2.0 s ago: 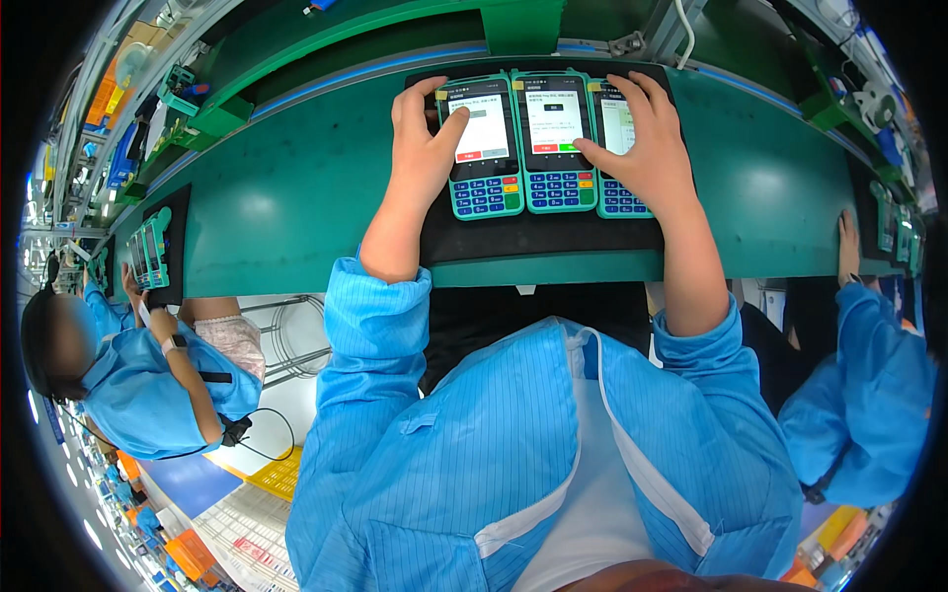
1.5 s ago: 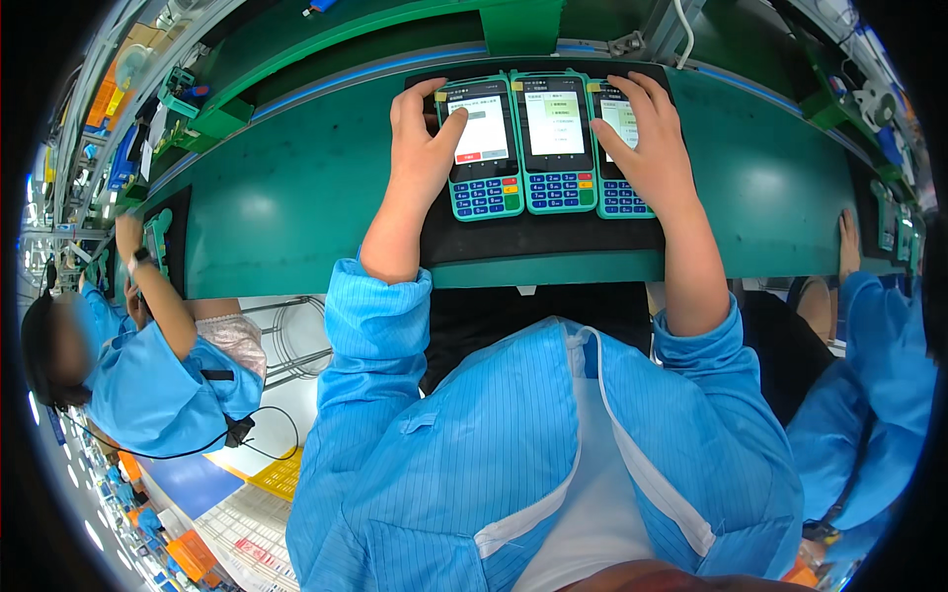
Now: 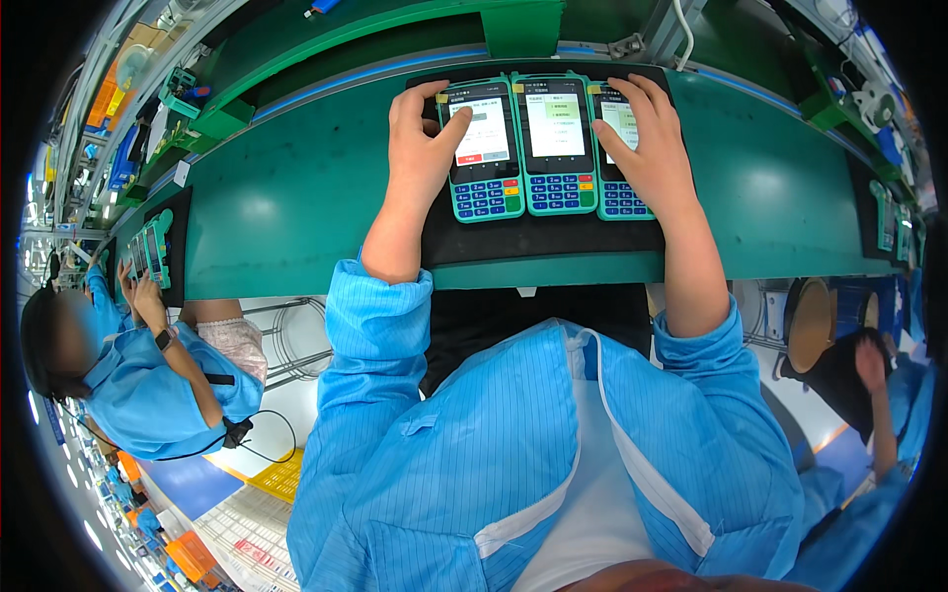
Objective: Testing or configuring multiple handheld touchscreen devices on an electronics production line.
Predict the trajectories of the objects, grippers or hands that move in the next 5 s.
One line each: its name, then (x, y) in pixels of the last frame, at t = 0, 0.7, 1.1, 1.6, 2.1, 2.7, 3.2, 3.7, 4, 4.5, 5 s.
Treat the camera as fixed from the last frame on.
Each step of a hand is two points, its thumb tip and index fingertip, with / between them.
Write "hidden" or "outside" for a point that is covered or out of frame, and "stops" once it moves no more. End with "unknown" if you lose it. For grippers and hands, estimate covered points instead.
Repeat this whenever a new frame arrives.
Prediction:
black tray with three teal payment terminals: (154, 250) (154, 250) (154, 250) (154, 250) (154, 250) (154, 250) (154, 250) (154, 250) (154, 250) (213, 194) (226, 183)
left hand: (465, 113)/(445, 85) (472, 127)/(443, 83) (482, 139)/(448, 77) (487, 150)/(457, 74) (488, 153)/(460, 78) (474, 128)/(449, 74) (316, 121)/(326, 118) (298, 119)/(317, 118) (330, 111)/(338, 106) (411, 83)/(387, 110) (408, 81)/(389, 103)

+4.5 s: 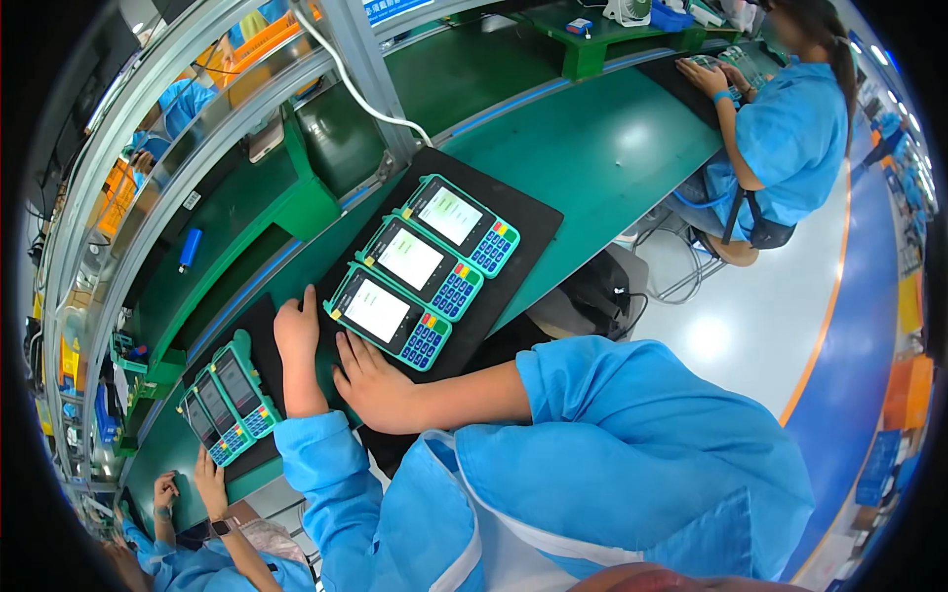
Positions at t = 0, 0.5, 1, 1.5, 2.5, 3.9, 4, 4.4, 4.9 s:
black tray with three teal payment terminals: (427, 271) (418, 275) (422, 271) (420, 267) (474, 224) (273, 382) (273, 382) hidden hidden
black tray with three teal payment terminals: (227, 400) (234, 387) (239, 353) (224, 407) (224, 407) (240, 410) (241, 410) (253, 402) (221, 442)
left hand: (310, 285)/(305, 314) (307, 285)/(303, 308) (310, 302)/(305, 302) (320, 287)/(310, 266) (199, 482)/(196, 478) (193, 458)/(193, 465) (195, 459)/(195, 466) (181, 446)/(174, 441) (201, 449)/(179, 422)
right hand: (354, 397)/(340, 365) (348, 396)/(337, 367) (353, 414)/(340, 391) (344, 376)/(333, 349) (464, 251)/(439, 220) (230, 355)/(236, 347) (231, 352)/(238, 346) (228, 344)/(242, 338) (218, 417)/(196, 397)

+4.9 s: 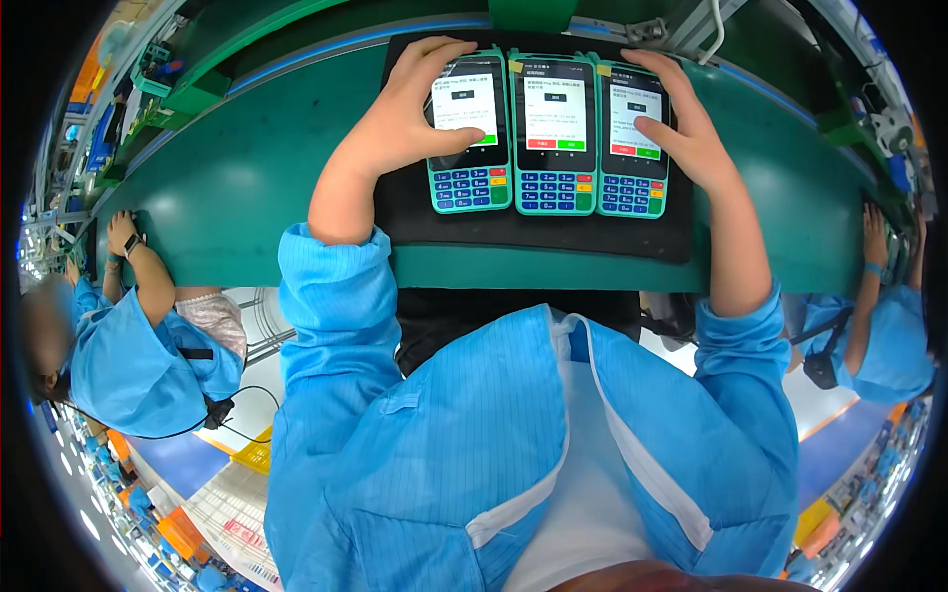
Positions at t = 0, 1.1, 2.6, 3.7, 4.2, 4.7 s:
left hand: (466, 131)/(476, 49) (458, 92)/(464, 56) (423, 75)/(422, 64) (422, 65)/(411, 67) (434, 65)/(416, 75) (417, 74)/(420, 69)
right hand: (639, 120)/(630, 58) (641, 147)/(614, 121) (657, 110)/(644, 71) stops

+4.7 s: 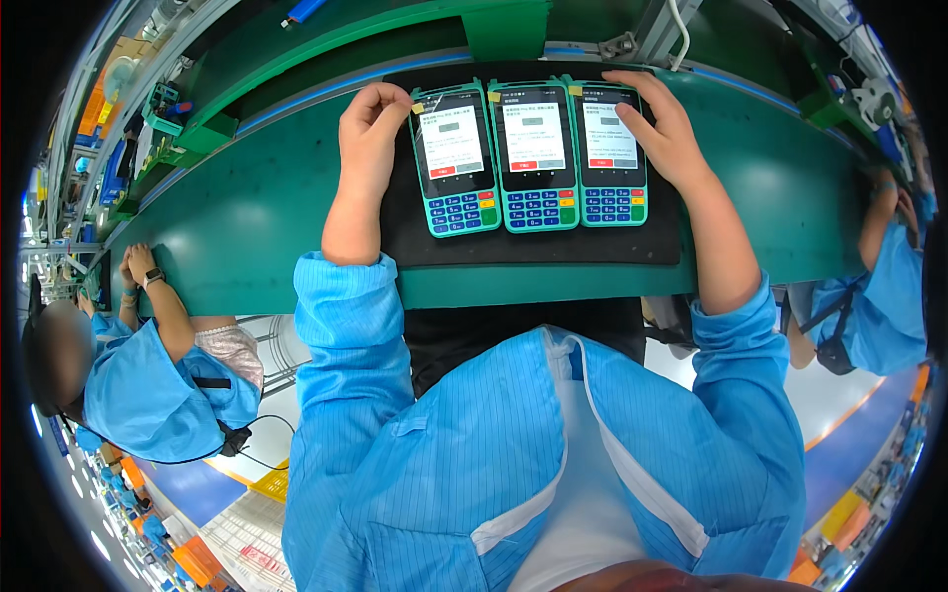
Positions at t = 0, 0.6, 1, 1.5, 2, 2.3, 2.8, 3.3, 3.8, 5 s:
left hand: (405, 104)/(407, 99) (410, 101)/(409, 98) (415, 100)/(411, 100) (417, 98)/(411, 100) (412, 100)/(412, 97) (410, 100)/(414, 95) (425, 118)/(430, 80) (467, 164)/(468, 85) (416, 102)/(413, 82) (319, 99)/(345, 113)
right hand: (621, 107)/(611, 77) (621, 111)/(611, 79) (621, 110)/(611, 78) (620, 112)/(610, 78) (619, 113)/(610, 78) (620, 114)/(611, 79) (620, 115)/(610, 79) (603, 180)/(578, 168) (628, 160)/(579, 129) (391, 210)/(383, 170)

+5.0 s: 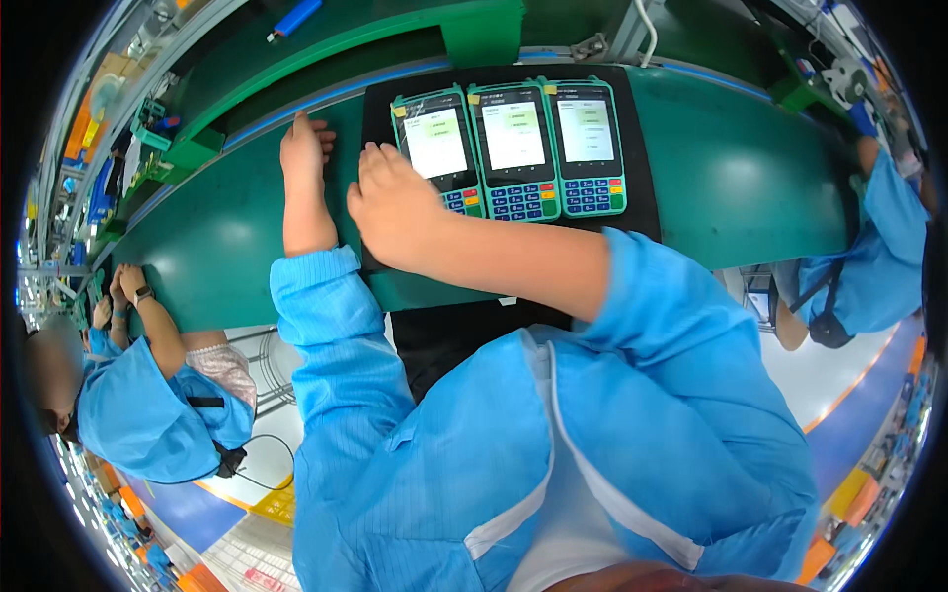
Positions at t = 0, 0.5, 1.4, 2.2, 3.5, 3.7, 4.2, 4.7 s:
black tray with three teal payment terminals: (511, 163) (516, 161) (561, 161) (529, 147) stops
left hand: (300, 113)/(325, 125) (297, 117)/(322, 132) (177, 190)/(195, 197) (182, 190)/(195, 189) (206, 185)/(225, 204) (201, 185)/(227, 201) (194, 178)/(227, 184) (205, 191)/(233, 192)
right hand: (373, 214)/(363, 177) (391, 224)/(365, 151) (474, 170)/(464, 119) (220, 232)/(219, 224) (189, 256)/(194, 269) (191, 250)/(195, 264) (198, 238)/(203, 240) (206, 251)/(203, 250)

